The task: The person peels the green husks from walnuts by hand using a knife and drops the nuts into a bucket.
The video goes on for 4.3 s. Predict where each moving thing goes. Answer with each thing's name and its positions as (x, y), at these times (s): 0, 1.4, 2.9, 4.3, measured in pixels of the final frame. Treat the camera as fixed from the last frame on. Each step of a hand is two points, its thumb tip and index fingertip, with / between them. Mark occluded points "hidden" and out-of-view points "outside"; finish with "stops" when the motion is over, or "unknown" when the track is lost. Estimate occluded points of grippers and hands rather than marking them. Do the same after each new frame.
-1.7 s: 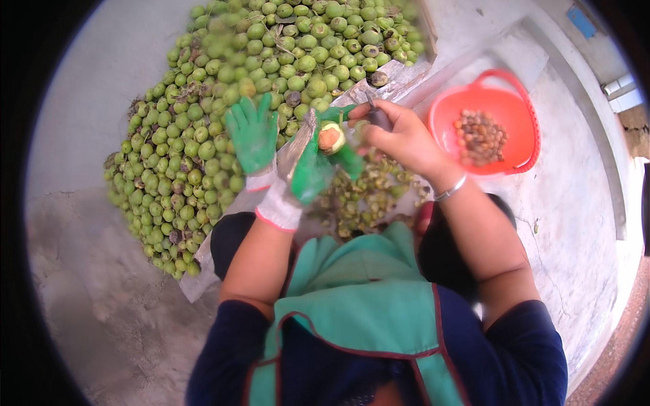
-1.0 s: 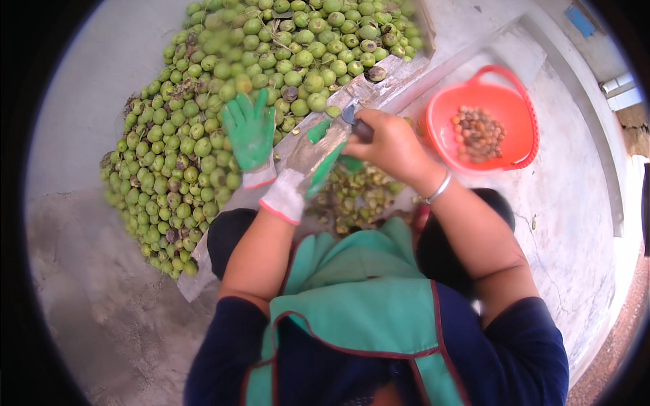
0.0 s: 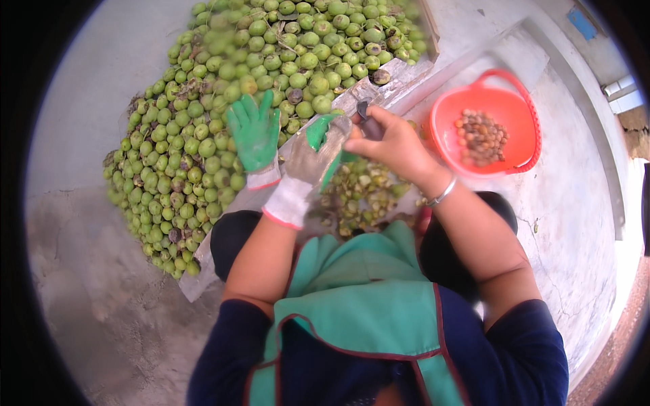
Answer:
small curved knife with dark handle: (370, 123) (201, 189) (256, 117) (421, 119)
walnut in green-brown husk: hidden (199, 196) (233, 143) (365, 112)
left hand: (341, 134)/(342, 122) (198, 203)/(196, 197) (247, 171)/(230, 112) (379, 132)/(375, 89)
right hand: (348, 144)/(355, 125) (202, 203)/(198, 195) (237, 127)/(250, 126) (404, 127)/(401, 115)

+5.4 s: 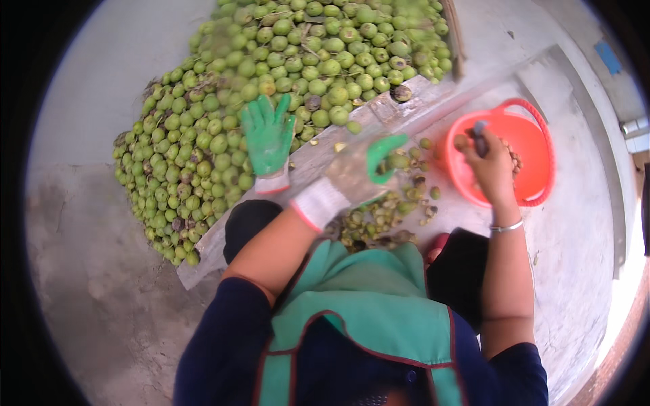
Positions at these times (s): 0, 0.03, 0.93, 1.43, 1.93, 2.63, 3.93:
small curved knife with dark handle: (479, 140) (489, 142) (239, 157) (239, 163) (276, 159) (357, 159) (444, 160)
walnut in dark-blotched green husk: hidden hidden hidden hidden hidden (174, 144) (372, 158)
left hand: (398, 173)/(401, 138) (401, 175)/(405, 139) (195, 161)/(193, 152) (156, 165)/(155, 170) (164, 177)/(158, 178) (190, 149)/(173, 123) (387, 167)/(395, 133)
right hand: (462, 147)/(467, 136) (473, 144)/(480, 134) (232, 173)/(232, 161) (234, 177)/(234, 168) (269, 173)/(269, 163) (340, 179)/(338, 164) (433, 156)/(425, 143)

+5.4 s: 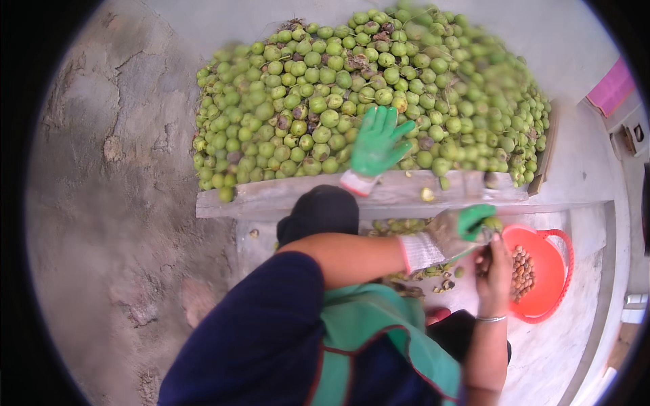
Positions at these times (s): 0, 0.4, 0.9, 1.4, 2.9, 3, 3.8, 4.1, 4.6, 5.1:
small curved knife with dark handle: (487, 250) (503, 247) (498, 212) (297, 66) (273, 68) (276, 68) (310, 50) (378, 104) (505, 241) (526, 253)
walnut in dark-blotched green husk: (491, 226) (493, 240) hidden hidden hidden hidden hidden hidden hidden hidden
dark brown walnut: hidden hidden hidden hidden hidden hidden (299, 59) (362, 111) hidden hidden
left hand: (490, 236)/(490, 212) (486, 229)/(492, 210) (466, 220)/(470, 191) (271, 106)/(289, 85) (246, 78)/(239, 69) (252, 79)/(246, 72) (231, 97)/(229, 89) (249, 85)/(248, 79) (283, 102)/(282, 89) (289, 86)/(281, 89)
right hand: (495, 235)/(490, 232) (496, 239)/(498, 232) (482, 212)/(486, 200) (295, 75)/(291, 69) (277, 75)/(279, 72) (278, 74)/(280, 72) (298, 63)/(301, 57) (364, 108)/(365, 101) (511, 228)/(508, 223) (533, 239)/(534, 233)

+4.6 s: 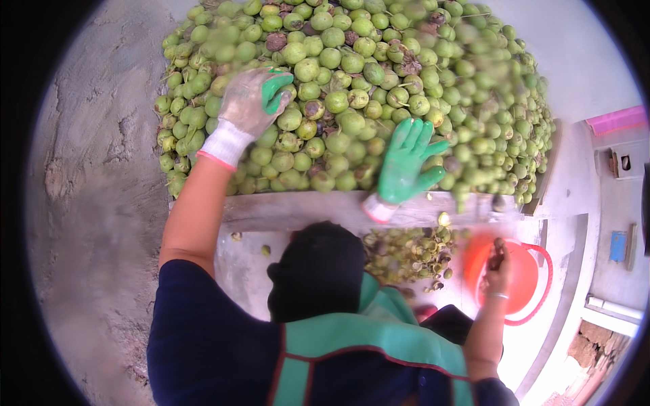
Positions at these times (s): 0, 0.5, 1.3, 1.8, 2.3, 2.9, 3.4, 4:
small curved knife with dark handle: (497, 256) (516, 273) (499, 283) (500, 288) (504, 274) (495, 275) (525, 279) (440, 222)
walnut in cracked green husk: hidden hidden (478, 276) (471, 284) (478, 263) (480, 268) (520, 275) hidden
left hand: (283, 91)/(282, 72) (296, 72)/(283, 72) (471, 271)/(477, 257) (445, 277)/(471, 275) (478, 268)/(482, 256) (470, 265)/(473, 259) (476, 275)/(479, 257) (327, 126)/(315, 110)
right hand: (504, 245)/(502, 240) (525, 264)/(525, 256) (486, 286)/(490, 272) (488, 295)/(489, 275) (488, 277)/(494, 270) (480, 276)/(487, 269) (517, 278)/(525, 273) (431, 229)/(437, 216)

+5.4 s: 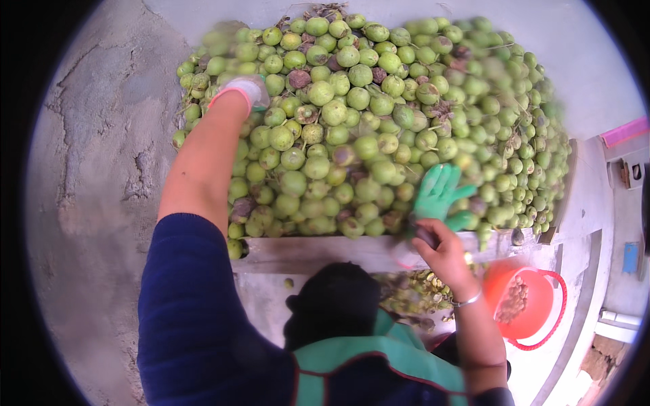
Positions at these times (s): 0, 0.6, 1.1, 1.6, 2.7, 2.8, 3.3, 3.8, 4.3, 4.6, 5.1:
small curved knife with dark handle: (425, 235) (476, 253) (480, 269) (496, 308) (461, 242) stops
green and white work glove: (438, 200) (438, 200) (438, 200) (438, 200) (463, 209) (494, 231) (512, 290) (485, 297) (525, 288) (514, 288) (513, 284)
walnut in yellow-green husk: hidden hidden hidden (470, 210) (429, 176) (424, 197) hidden hidden hidden hidden hidden
left hand: (256, 103)/(250, 98) (254, 96)/(242, 81) (246, 88)/(233, 76) (451, 208)/(465, 196) (391, 168)/(458, 162) (414, 162)/(469, 156) (496, 320)/(494, 300) (482, 313)/(480, 299) (496, 327)/(503, 317) (494, 335)/(500, 328) (491, 332)/(496, 324)
right hand: (415, 243)/(420, 226) (515, 236)/(468, 232) (508, 254)/(471, 249) (499, 286)/(491, 276) (484, 237)/(478, 248) (520, 246)/(513, 255) (507, 309)/(501, 308) (462, 324)/(461, 321) (546, 283)/(544, 260) (529, 277)/(520, 260) (535, 275)/(520, 257)

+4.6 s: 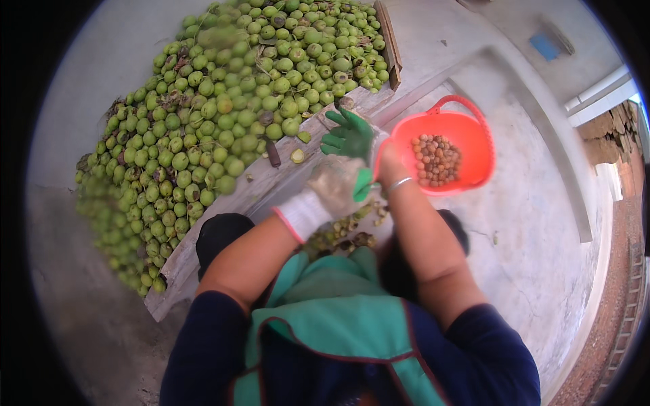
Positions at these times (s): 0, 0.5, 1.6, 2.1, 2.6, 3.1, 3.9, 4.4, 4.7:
small curved knife with dark handle: (272, 151) (272, 151) hidden (311, 137) (339, 151) (324, 155) (325, 154) (332, 164) hidden
green and white work glove: (354, 138) (360, 138) (302, 157) (373, 163) (380, 177) (359, 178) (363, 176) (376, 191) (360, 178)
walnut in yellow-green husk: hidden hidden (222, 163) (287, 129) (310, 129) (312, 134) (315, 140) hidden hidden
left hand: (372, 190)/(366, 179) (362, 190)/(355, 178) (210, 149)/(226, 139) (276, 114)/(296, 113) (302, 111)/(321, 110) (308, 124)/(318, 129) (305, 126)/(324, 127) (334, 133)/(331, 130) (316, 125)/(322, 122)
right hand: (356, 116)/(336, 114) (349, 108)/(330, 113) (277, 154)/(281, 136) (331, 136)/(320, 124) (338, 168)/(340, 151) (322, 169)/(331, 159) (322, 163)/(328, 159) (345, 150)/(336, 156) (324, 157)/(327, 160)

